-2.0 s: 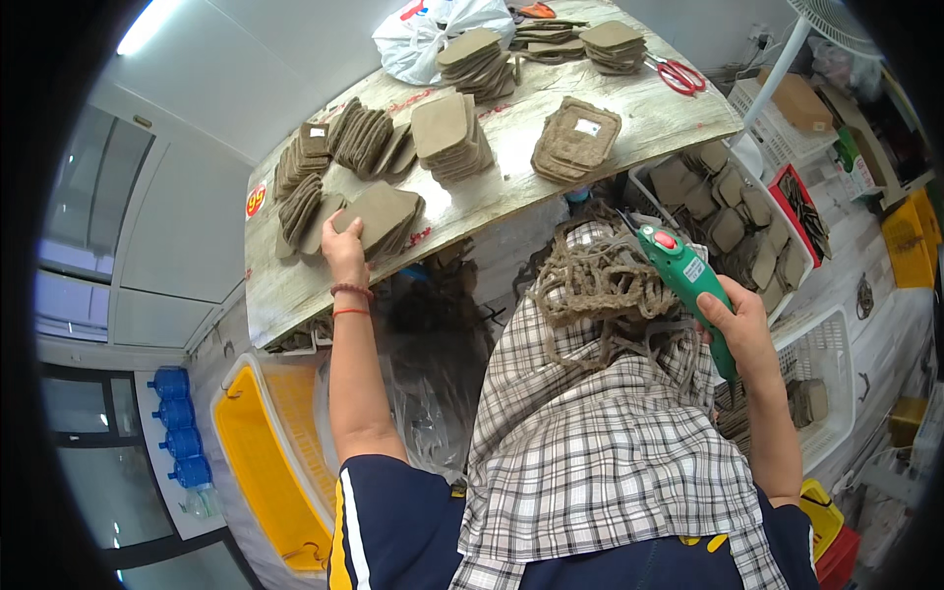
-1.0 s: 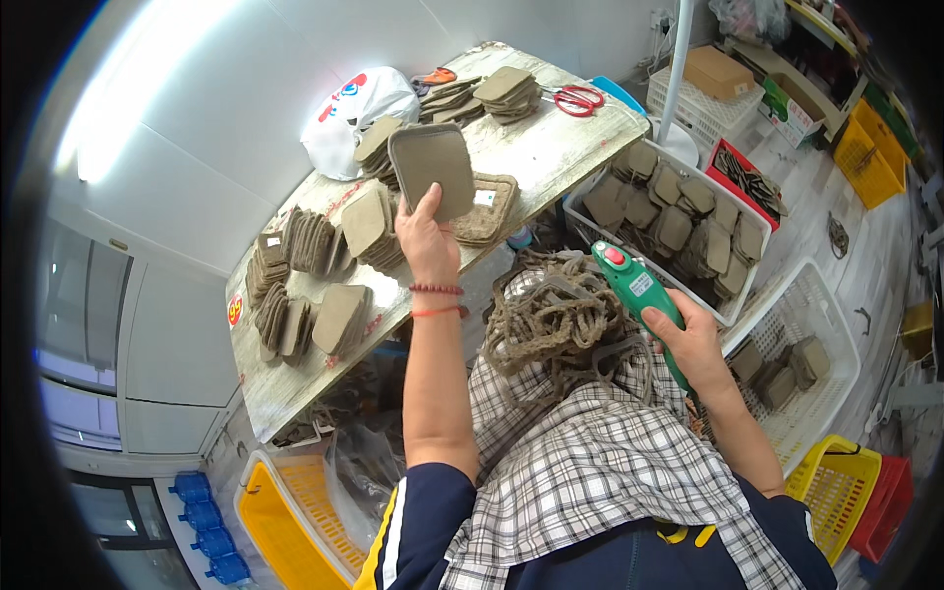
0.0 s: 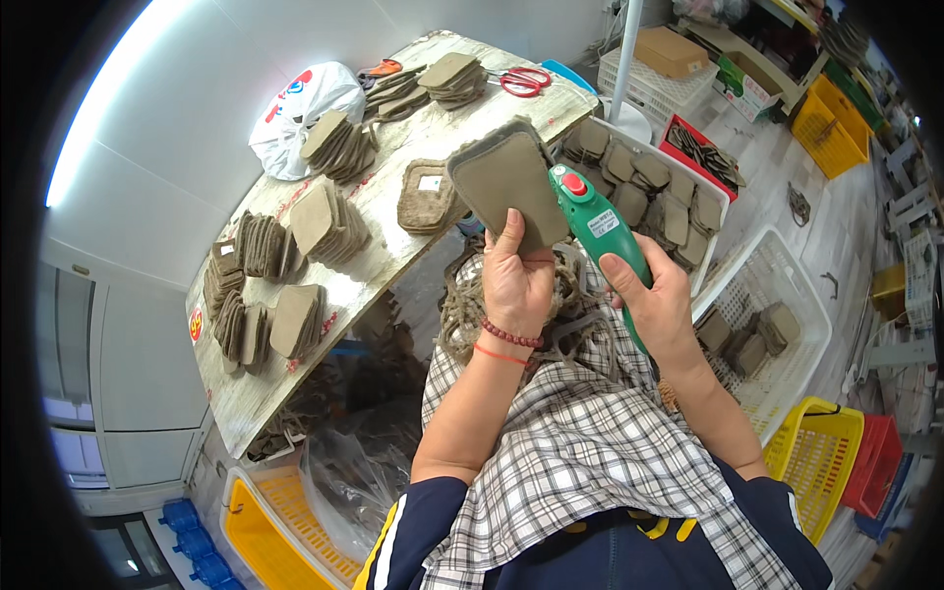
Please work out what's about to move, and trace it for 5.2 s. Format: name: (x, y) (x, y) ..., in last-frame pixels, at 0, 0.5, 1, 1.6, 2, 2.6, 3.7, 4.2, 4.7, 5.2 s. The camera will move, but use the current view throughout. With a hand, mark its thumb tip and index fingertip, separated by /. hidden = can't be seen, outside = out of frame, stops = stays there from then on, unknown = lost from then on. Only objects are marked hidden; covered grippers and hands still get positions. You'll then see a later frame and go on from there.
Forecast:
green electric scissors: (603, 233) (631, 253) (611, 278) (607, 297) (592, 308) (500, 308) (599, 288) (584, 259) (600, 253) (619, 242)
khaki fabric pad: (509, 184) (516, 225) (524, 271) (482, 295) (480, 314) (453, 358) (287, 320) stops
khaki fabric pad: (428, 193) (428, 193) (428, 193) (428, 193) (428, 193) (428, 193) (428, 184) (439, 171) (488, 183) (514, 225)
left hand: (509, 213)/(506, 194) (502, 243)/(499, 219) (511, 279)/(510, 252) (472, 276)/(466, 265) (476, 291)/(473, 277) (452, 334)/(452, 288) (420, 203)/(420, 186) (438, 193)/(428, 177) (493, 205)/(482, 186) (513, 245)/(510, 219)
right hand: (605, 257)/(608, 244) (644, 275)/(637, 264) (621, 306)/(627, 281) (623, 314)/(624, 314) (608, 325)/(607, 314) (519, 323)/(518, 312) (610, 306)/(608, 302) (588, 283)/(592, 265) (603, 278)/(604, 263) (628, 265)/(624, 261)

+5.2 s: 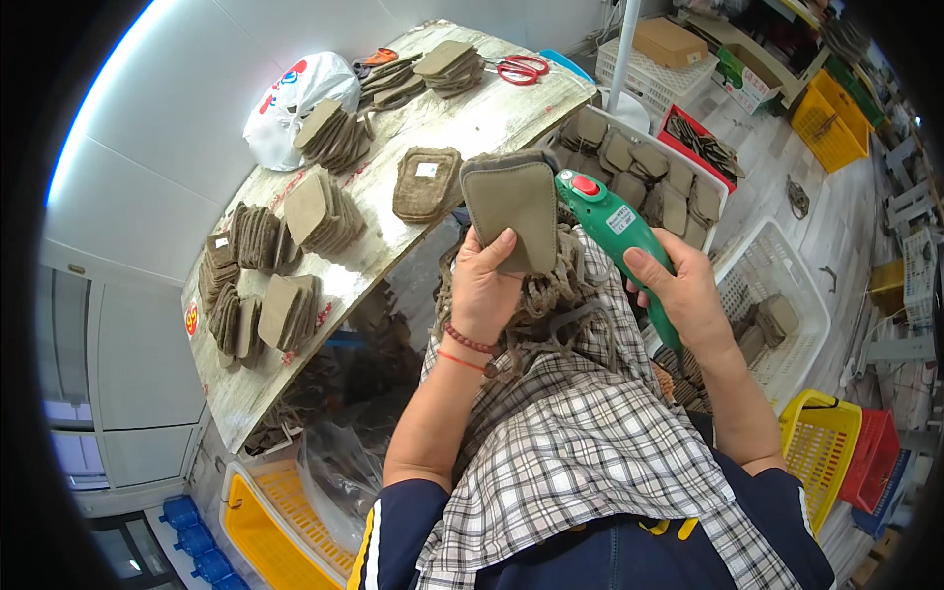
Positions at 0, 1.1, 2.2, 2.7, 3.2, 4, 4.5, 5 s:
green electric scissors: (619, 230) (605, 276) (561, 295) (584, 267) (608, 271) (585, 245) (600, 240) (615, 215)
khaki fabric pad: (512, 211) (492, 284) (491, 325) (285, 296) (275, 307) stops
khaki fabric pad: (426, 181) (426, 181) (426, 181) (426, 181) (426, 181) (401, 158) (480, 148) (522, 191)
left hand: (511, 233)/(508, 206) (477, 275)/(471, 257) (492, 309)/(495, 262) (279, 300)/(272, 285) (436, 206)/(409, 185) (403, 179)/(392, 162) (476, 171)/(470, 154) (521, 214)/(513, 192)
right hand: (629, 254)/(624, 249) (619, 294)/(615, 291) (578, 315)/(577, 303) (595, 279)/(591, 278) (618, 289)/(615, 284) (593, 270)/(593, 259) (603, 265)/(605, 247) (621, 242)/(617, 234)

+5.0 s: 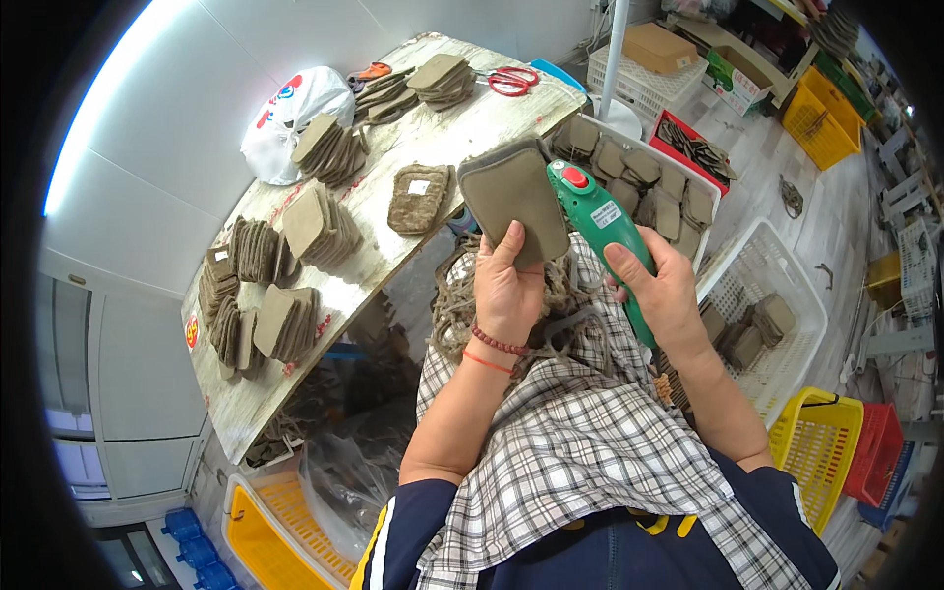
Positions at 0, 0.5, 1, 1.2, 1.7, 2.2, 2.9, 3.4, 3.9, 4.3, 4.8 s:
green electric scissors: (603, 223) (619, 269) (597, 271) (600, 278) (589, 295) (559, 298) (554, 295) (512, 278) (527, 298) (524, 283) (592, 247)
khaki fabric pad: (513, 202) (505, 244) (515, 284) (493, 291) (479, 302) (498, 333) (452, 311) (471, 317) (407, 280) (427, 282) (264, 322)
left hand: (512, 225)/(504, 203) (489, 255)/(490, 228) (502, 289)/(503, 264) (479, 283)/(469, 267) (470, 281)/(463, 271) (496, 311)/(491, 290) (441, 290)/(435, 278) (450, 291)/(445, 280) (379, 285)/(376, 274) (405, 281)/(398, 277) (249, 330)/(234, 331)
right hand: (609, 249)/(606, 241) (632, 296)/(635, 265) (608, 291)/(606, 282) (615, 296)/(610, 293) (605, 311)/(604, 305) (575, 315)/(576, 307) (570, 313)/(570, 298) (532, 294)/(536, 285) (539, 315)/(543, 307) (531, 303)/(536, 294) (598, 258)/(595, 259)

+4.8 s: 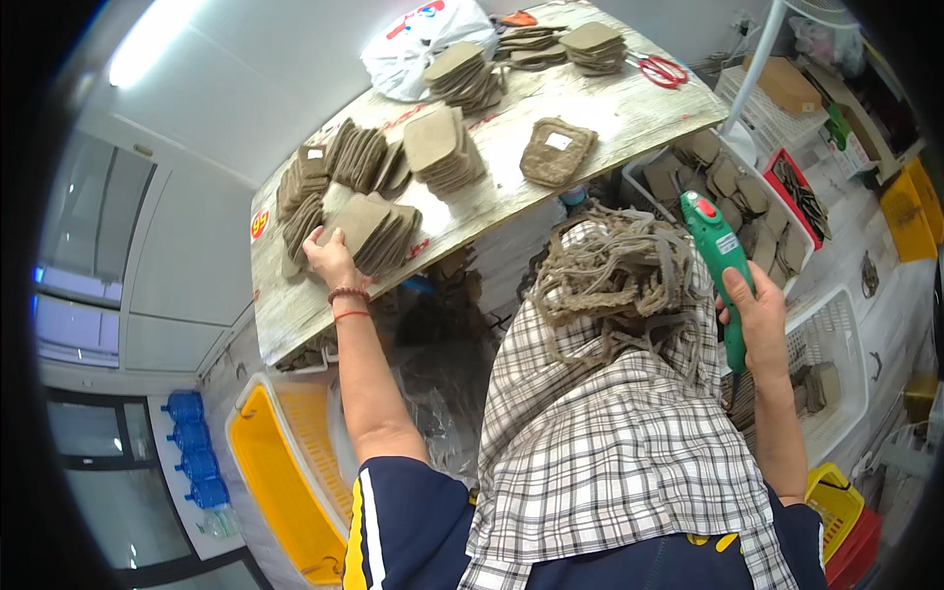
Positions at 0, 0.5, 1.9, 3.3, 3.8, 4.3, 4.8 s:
green electric scissors: (724, 258) (722, 274) (726, 240) (718, 276) (705, 296) (680, 293) (704, 273)
khaki fabric pad: (556, 152) (556, 152) (646, 143) (633, 253) (596, 268) (616, 298) (584, 251)
left hand: (334, 229)/(317, 226) (574, 175)/(548, 144) (639, 165)/(631, 149) (613, 252)/(618, 228) (589, 245)/(586, 228) (617, 286)/(618, 209) (574, 235)/(569, 202)
right hand: (730, 270)/(721, 270) (727, 287)/(719, 290) (727, 264)/(723, 251) (727, 295)/(719, 295) (717, 316)/(710, 314) (693, 317)/(688, 302) (711, 291)/(703, 286)

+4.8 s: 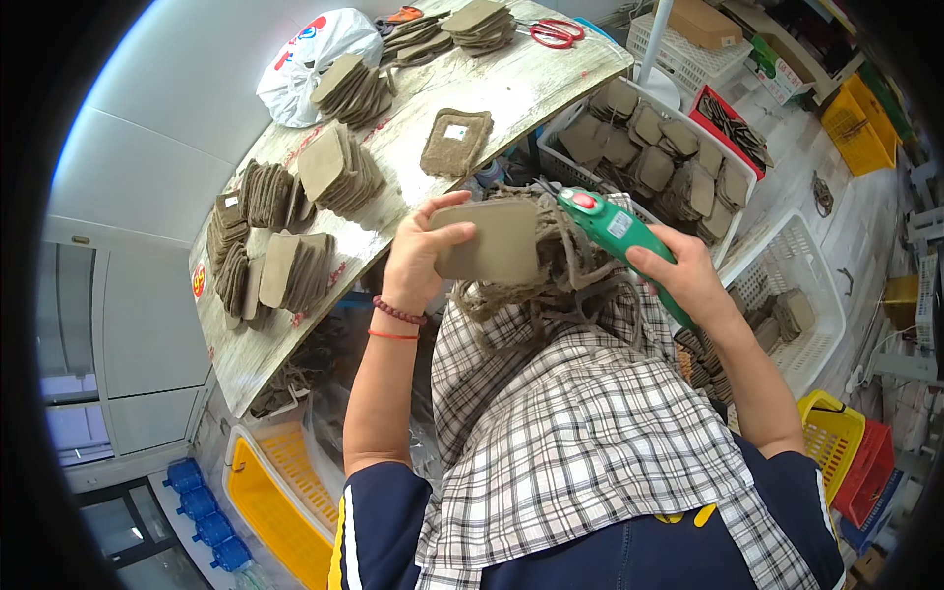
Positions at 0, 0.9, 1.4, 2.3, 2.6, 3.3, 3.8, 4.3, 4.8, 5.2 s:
green electric scissors: (619, 233) (598, 236) (575, 244) (593, 221) (597, 248) (585, 235) (643, 235) (639, 241) (627, 239) (615, 215)
khaki fabric pad: (485, 242) (482, 236) (386, 231) (511, 211) (485, 201) (486, 206) (272, 272) stops
left hand: (472, 227)/(464, 194) (447, 234)/(438, 219) (380, 247)/(380, 232) (514, 224)/(501, 200) (494, 216)/(479, 194) (495, 218)/(478, 198) (272, 273)/(265, 254) (410, 189)/(404, 184) (463, 162)/(452, 135) (454, 141)/(449, 130)
right hand: (629, 251)/(624, 246) (612, 264)/(611, 249) (584, 273)/(588, 248) (600, 251)/(606, 228) (603, 277)/(613, 250) (588, 267)/(602, 235) (648, 256)/(647, 241) (648, 263)/(649, 248) (634, 262)/(637, 247) (618, 242)/(626, 226)

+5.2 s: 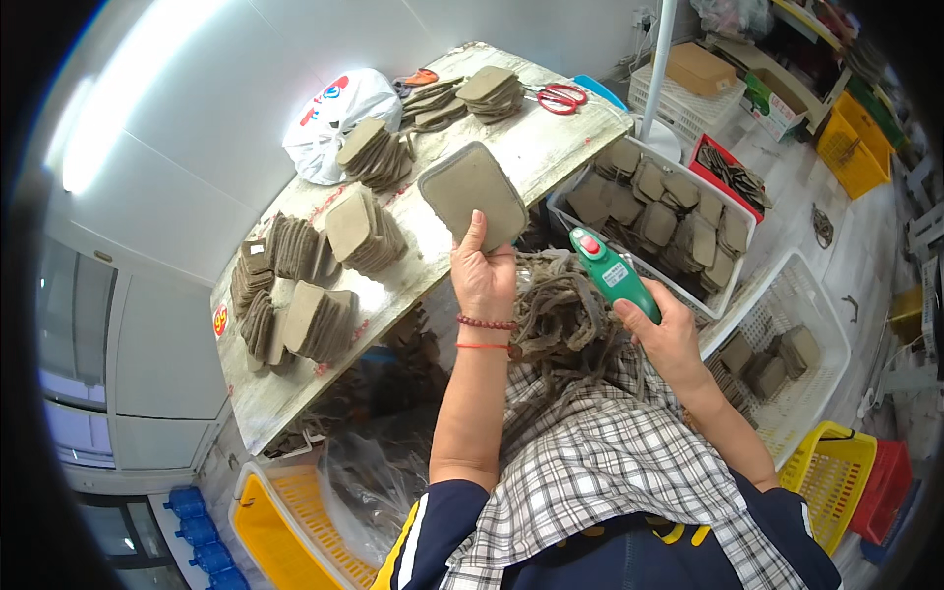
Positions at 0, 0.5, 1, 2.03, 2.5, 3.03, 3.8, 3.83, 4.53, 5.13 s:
green electric scissors: (615, 279) (625, 281) (641, 262) (633, 307) (634, 320) (614, 332) (622, 328) (620, 328) (614, 282) (604, 315)
khaki fabric pad: (474, 198) (515, 195) (556, 230) (555, 303) (514, 311) (532, 334) (508, 322) (508, 322) (469, 281) (487, 293)
left hand: (470, 213)/(465, 200) (518, 214)/(509, 198) (558, 251)/(551, 230) (544, 317)/(548, 281) (505, 296)/(500, 282) (528, 319)/(528, 302) (498, 304)/(499, 292) (499, 304)/(501, 292) (458, 287)/(457, 272) (468, 301)/(463, 280)
right hand: (618, 304)/(626, 287) (628, 307)/(632, 289) (645, 286)/(644, 273) (643, 333)/(646, 314) (650, 339)/(646, 337) (628, 350)/(627, 338) (637, 348)/(636, 330) (634, 350)/(634, 329) (620, 302)/(618, 305) (617, 336)/(613, 327)

